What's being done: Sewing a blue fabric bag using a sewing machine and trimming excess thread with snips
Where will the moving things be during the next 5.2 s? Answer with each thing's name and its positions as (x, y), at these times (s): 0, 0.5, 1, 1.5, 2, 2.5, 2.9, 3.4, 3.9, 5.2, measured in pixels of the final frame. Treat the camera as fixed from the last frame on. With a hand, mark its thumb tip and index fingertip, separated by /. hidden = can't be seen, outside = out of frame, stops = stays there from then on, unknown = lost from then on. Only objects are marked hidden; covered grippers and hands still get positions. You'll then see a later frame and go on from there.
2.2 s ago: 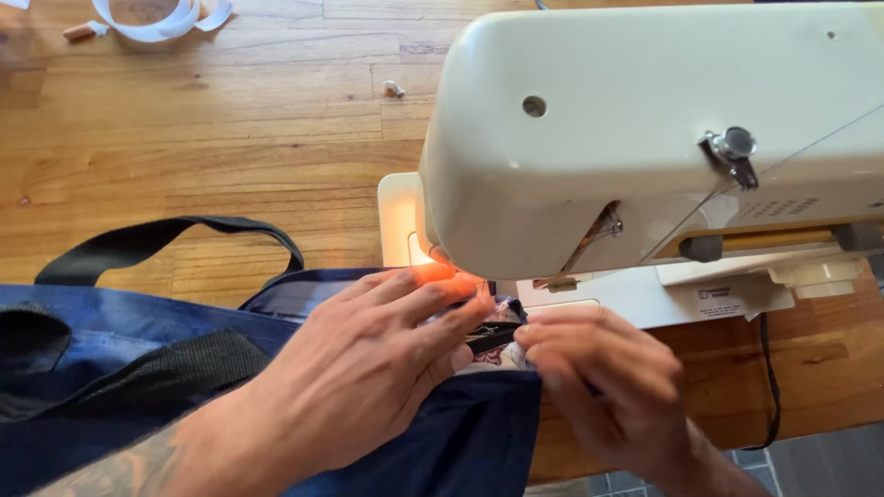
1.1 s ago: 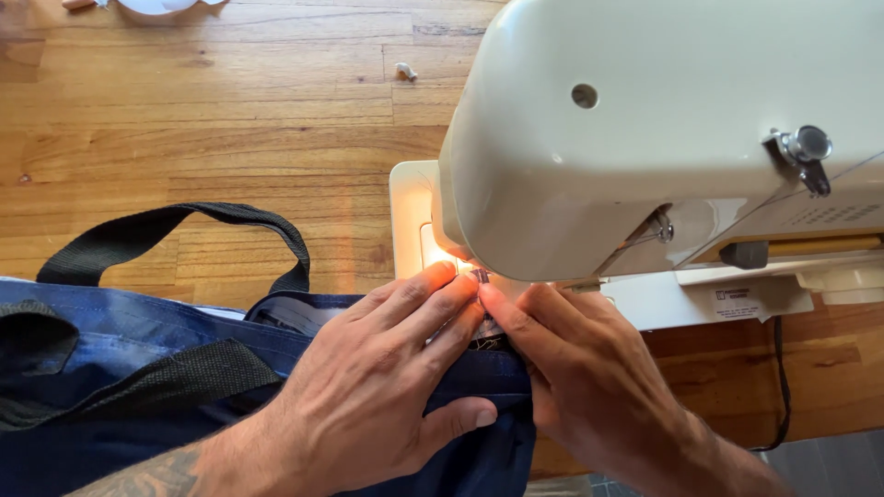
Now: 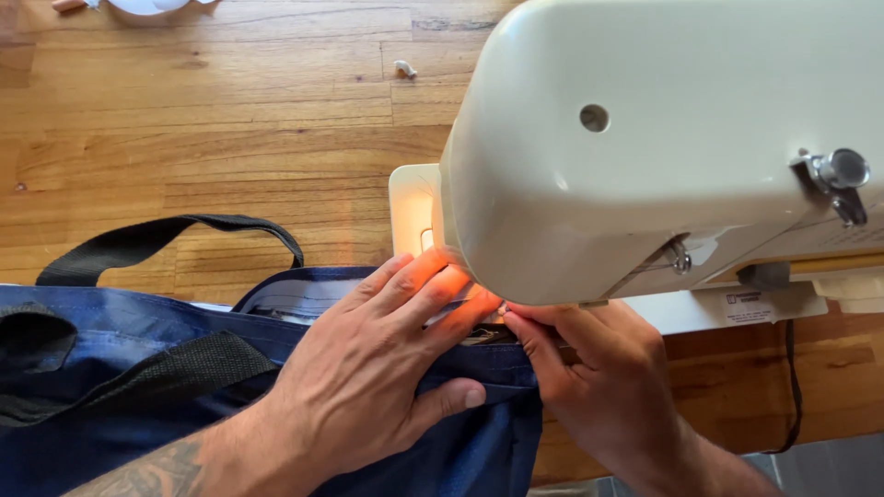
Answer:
blue fabric bag with black handles: (249, 384) (254, 383) (249, 391) (253, 394) (248, 400) (252, 388) (256, 379) (260, 381) (265, 383) (275, 419)
left hand: (490, 392)/(495, 295) (485, 390)/(495, 288) (483, 389)/(493, 287) (487, 399)/(499, 291) (485, 399)/(497, 304) (484, 396)/(498, 300) (480, 391)/(496, 302) (479, 396)/(494, 295) (480, 396)/(480, 304) (464, 257)/(406, 288)
right hand: (517, 315)/(515, 313) (616, 305)/(635, 322) (630, 208)/(640, 186) (521, 346)/(527, 300) (498, 390)/(509, 321) (538, 315)/(520, 304) (536, 307)/(579, 363) (540, 319)/(528, 297) (524, 300)/(521, 279) (480, 357)/(505, 304)

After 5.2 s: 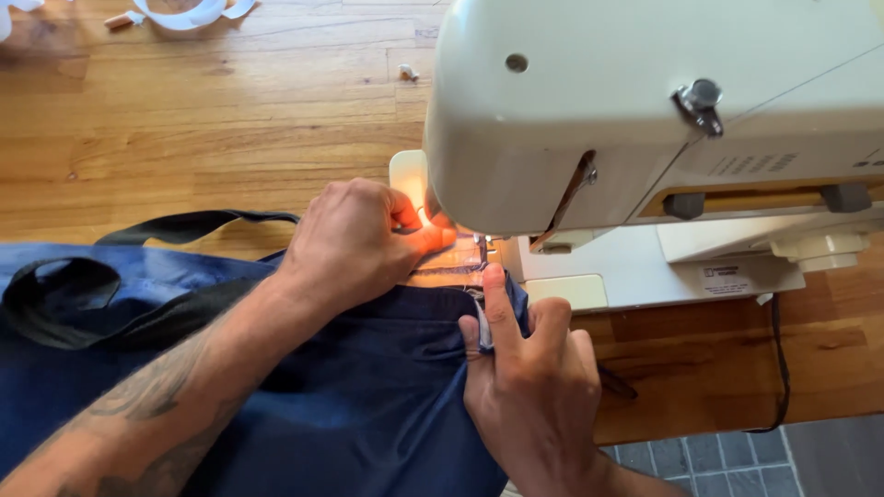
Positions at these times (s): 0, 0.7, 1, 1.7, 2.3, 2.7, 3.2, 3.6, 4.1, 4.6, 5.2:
blue fabric bag with black handles: (283, 366) (294, 376) (294, 373) (286, 374) (287, 368) (295, 360) (295, 356) (292, 350) stops
left hand: (456, 231)/(402, 258) (469, 230)/(418, 233) (467, 234)/(416, 218) (451, 221)/(416, 225) (424, 202)/(406, 210) (416, 201)/(423, 208) (422, 194)/(410, 203) (404, 190)/(411, 201) (412, 192)/(411, 200) (421, 201)/(405, 199) (422, 194)/(406, 193)
right hand: (469, 321)/(491, 270) (489, 319)/(493, 266) (487, 320)/(491, 266) (487, 313)/(494, 259) (482, 297)/(497, 253) (483, 296)/(494, 252) (477, 288)/(498, 244) (481, 280)/(494, 256) (483, 278)/(492, 258) (482, 278)/(491, 256) (477, 271)/(493, 262)

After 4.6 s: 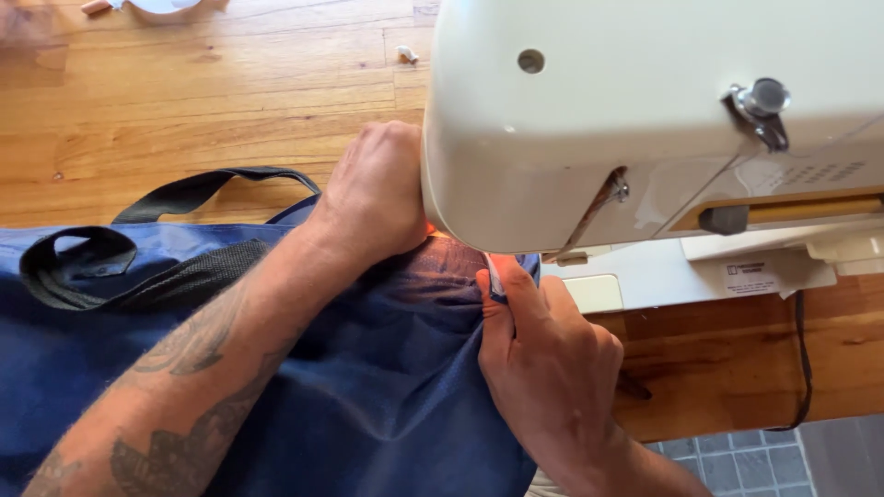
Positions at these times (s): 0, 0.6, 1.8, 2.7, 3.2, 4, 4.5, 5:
blue fabric bag with black handles: (297, 359) (291, 358) (291, 357) (292, 370) (290, 377) (282, 371) (275, 382) (269, 371)
blue thread snips: (630, 385) (630, 385) (630, 385) (630, 385) (630, 385) (630, 385) (616, 366) (602, 347)
left hand: (421, 200)/(404, 199) (422, 192)/(404, 192) (358, 11)/outside (415, 54)/(435, 8) (467, 246)/(454, 223) (453, 266)/(408, 295) (449, 261)/(431, 285) (480, 256)/(431, 296)
right hand: (487, 282)/(496, 258) (482, 275)/(499, 266) (487, 285)/(507, 265) (482, 288)/(517, 246) (475, 303)/(511, 260) (460, 337)/(464, 291) (519, 361)/(514, 307) (610, 364)/(605, 339)

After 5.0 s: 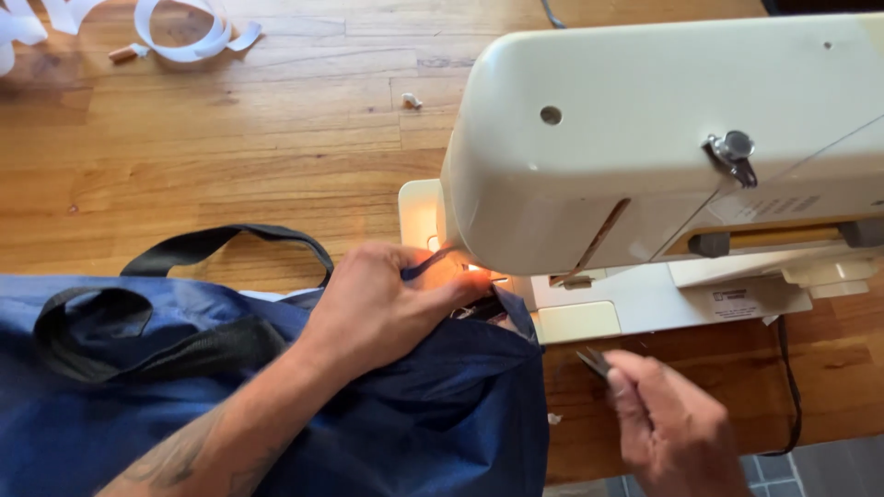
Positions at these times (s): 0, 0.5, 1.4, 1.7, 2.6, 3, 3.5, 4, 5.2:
blue fabric bag with black handles: (283, 393) (283, 360) outside outside outside outside outside outside outside
blue thread snips: (602, 367) (604, 370) (608, 376) (634, 382) stops
left hand: (485, 278)/(439, 317) (486, 301)/(468, 305) outside outside outside outside outside outside outside
right hand: (611, 383)/(604, 359) (540, 299)/(540, 317) (592, 396)/(591, 358) outside outside outside outside outside outside

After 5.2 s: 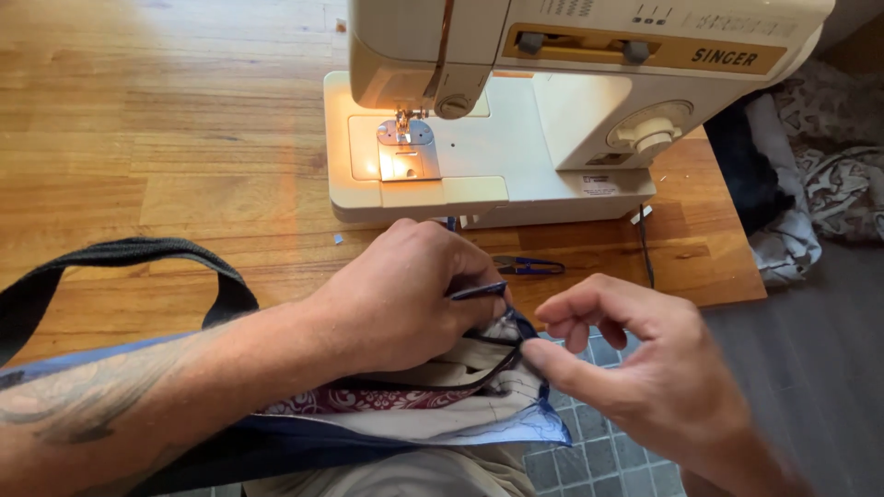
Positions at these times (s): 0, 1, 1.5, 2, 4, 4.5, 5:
blue fabric bag with black handles: (304, 407) (303, 412) (361, 367) (340, 386) (296, 400) (331, 388) (325, 372)
left hand: (498, 305)/(474, 316) (499, 306)/(501, 315) (476, 318)/(494, 262) (484, 322)/(500, 288) (434, 313)/(423, 239) (411, 366)/(425, 303) (452, 338)/(466, 242)
right hand: (532, 350)/(540, 328) (483, 452)/(473, 442) unknown

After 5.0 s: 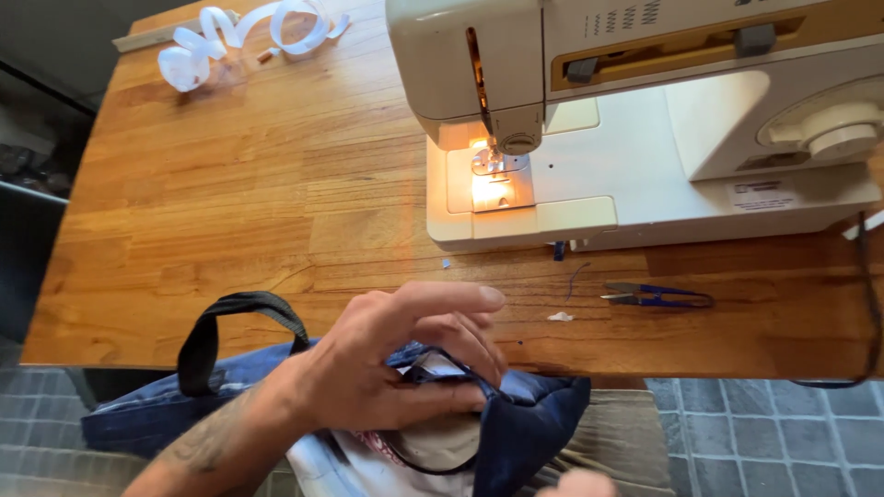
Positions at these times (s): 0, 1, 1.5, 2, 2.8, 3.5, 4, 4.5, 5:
blue fabric bag with black handles: (345, 421) (338, 414) (341, 409) (355, 411) (359, 406) (366, 408) (372, 421) (377, 414) (389, 433)
left hand: (486, 397)/(493, 305) (513, 387)/(531, 380) (508, 359)/(523, 356) (513, 352)/(526, 357) (525, 360)/(535, 356) (521, 375)/(542, 384) (505, 420)/(552, 413) (509, 354)/(522, 361) (522, 351)/(515, 355)

